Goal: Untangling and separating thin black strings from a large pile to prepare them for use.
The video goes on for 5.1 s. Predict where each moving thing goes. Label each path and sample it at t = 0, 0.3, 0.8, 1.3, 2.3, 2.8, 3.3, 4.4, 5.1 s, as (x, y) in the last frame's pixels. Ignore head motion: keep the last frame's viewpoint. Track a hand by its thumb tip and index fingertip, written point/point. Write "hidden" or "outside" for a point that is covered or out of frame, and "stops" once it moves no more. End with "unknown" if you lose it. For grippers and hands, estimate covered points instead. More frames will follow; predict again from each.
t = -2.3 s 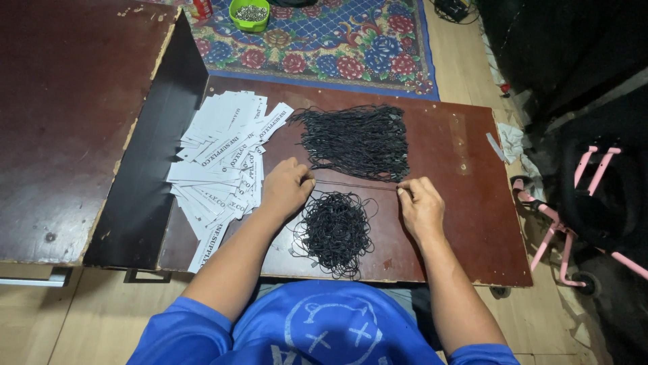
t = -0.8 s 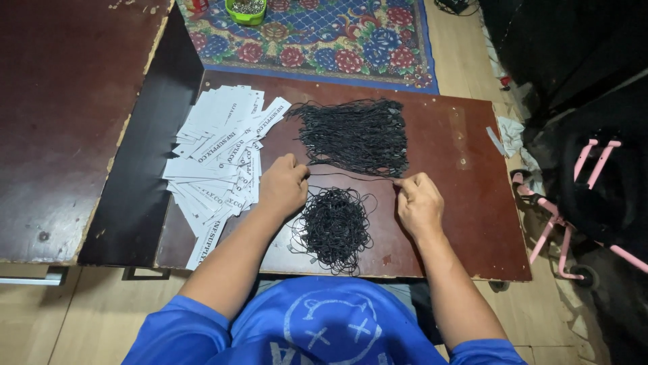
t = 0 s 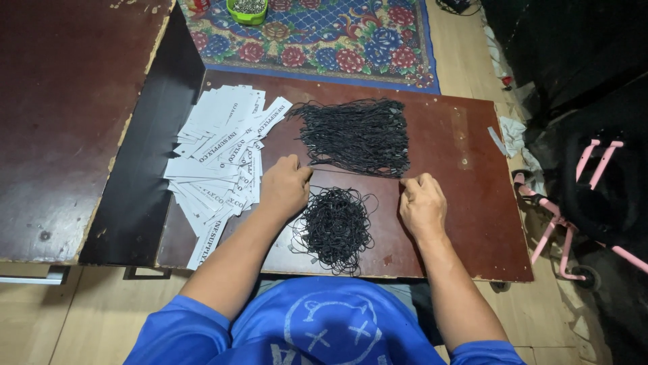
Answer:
left hand: (305, 180)/(309, 173) (305, 177)/(313, 167) (308, 175)/(313, 164) (351, 207)/(352, 190) (352, 192)/(354, 184) (364, 216)/(366, 186) (349, 202)/(355, 198) (357, 206)/(361, 192) (365, 207)/(370, 187)
right hand: (409, 190)/(402, 185) (407, 189)/(400, 181) (378, 207)/(377, 202) (368, 211)/(372, 207) (370, 207)/(365, 199) (368, 204)/(368, 198) (371, 198)/(376, 197) (366, 204)/(362, 197) (369, 197)/(369, 191)

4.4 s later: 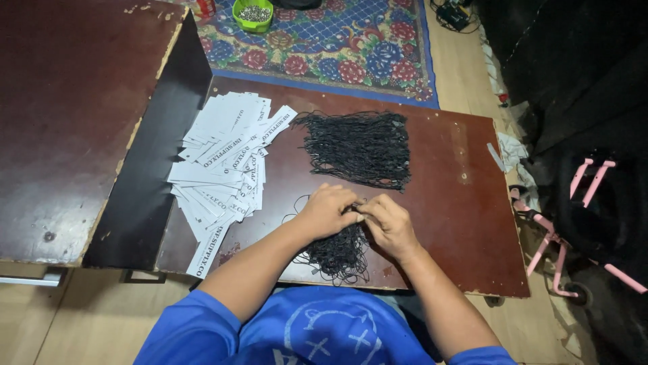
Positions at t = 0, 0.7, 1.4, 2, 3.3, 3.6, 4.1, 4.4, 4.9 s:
thin black string: (355, 208) (362, 206) (367, 188) (360, 184) (364, 187) (366, 192) (363, 186) stops
left hand: (358, 216)/(361, 203) (365, 218)/(371, 198) (333, 182)/(335, 184) (321, 182)/(316, 180) (332, 189)/(327, 185) (351, 211)/(351, 204) (328, 183)/(323, 183) (313, 178)/(314, 177) (318, 193)/(321, 190)
right hand: (366, 215)/(363, 208) (370, 208)/(370, 203) (400, 192)/(400, 190) (403, 193)/(404, 192) (398, 196)/(400, 193) (396, 197)/(397, 194) (401, 194)/(403, 191) (401, 195)/(400, 192) (407, 205)/(400, 197)

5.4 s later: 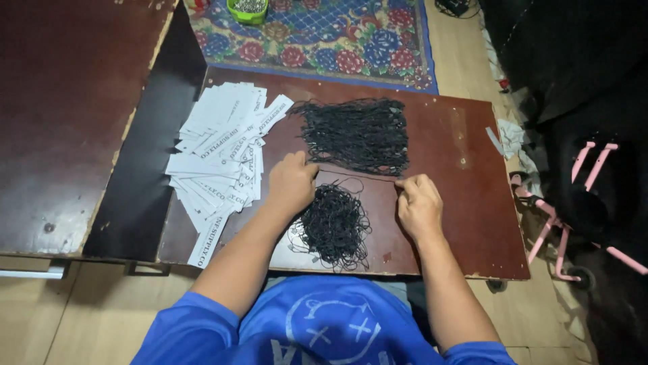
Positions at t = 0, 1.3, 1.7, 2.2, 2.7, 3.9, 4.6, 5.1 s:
thin black string: hidden hidden (367, 197) (365, 196) (372, 200) (370, 175) (358, 195) (349, 195)
left hand: (311, 178)/(315, 173) (333, 202)/(344, 199) (360, 207)/(360, 185) (350, 208)/(354, 202) (364, 200)/(362, 175) (334, 186)/(341, 183) (341, 194)/(349, 192) (340, 191)/(357, 179)
right hand: (406, 192)/(398, 185) (362, 212)/(369, 207) (366, 207)/(372, 205) (387, 196)/(385, 185) (385, 199)/(380, 189) (410, 183)/(411, 179) (368, 197)/(369, 191) (351, 205)/(350, 199)

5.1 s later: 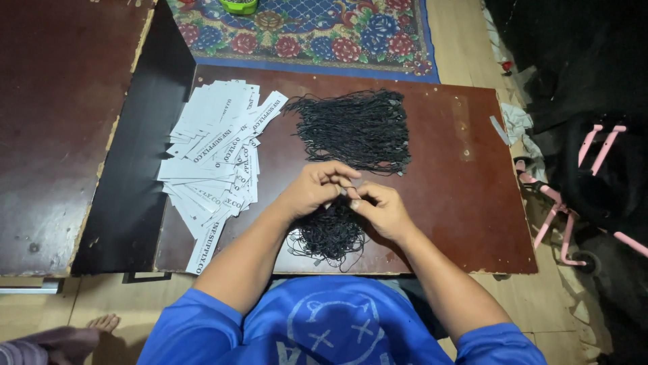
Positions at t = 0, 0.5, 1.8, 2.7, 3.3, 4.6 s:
thin black string: (349, 194) (357, 186) (375, 180) (352, 187) (354, 175) (368, 185)
left hand: (339, 190)/(357, 177) (336, 179)/(338, 171) (348, 190)/(349, 190) (341, 185)/(346, 186) (318, 157)/(322, 159) (360, 184)/(362, 166)
right hand: (351, 204)/(350, 198) (381, 189)/(379, 185) (404, 179)/(405, 173) (367, 199)/(367, 176) (388, 191)/(386, 197) (373, 187)/(369, 180)

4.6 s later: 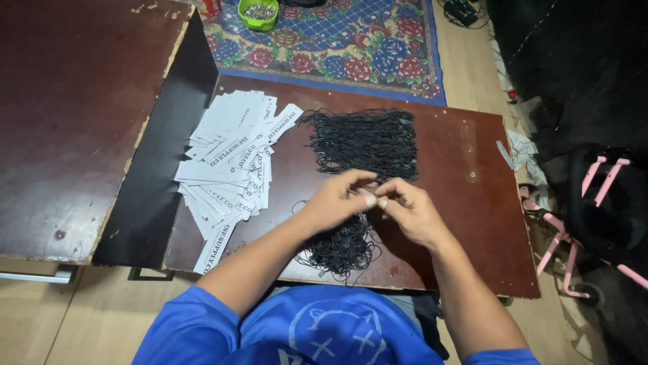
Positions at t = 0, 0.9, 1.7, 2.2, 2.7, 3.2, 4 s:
thin black string: (376, 199) (366, 197) (363, 184) (367, 187) (366, 184) (374, 196) (370, 194)
left hand: (369, 197)/(371, 180) (354, 189)/(351, 192) (331, 176)/(325, 176) (339, 187)/(335, 185) (329, 176)/(326, 177) (340, 194)/(341, 190) (344, 200)/(344, 197)
right hand: (380, 201)/(376, 194) (386, 206)/(379, 200) (395, 195)/(397, 190) (397, 199)/(395, 197) (403, 196)/(406, 194) (405, 194)/(407, 195) (394, 203)/(396, 201)

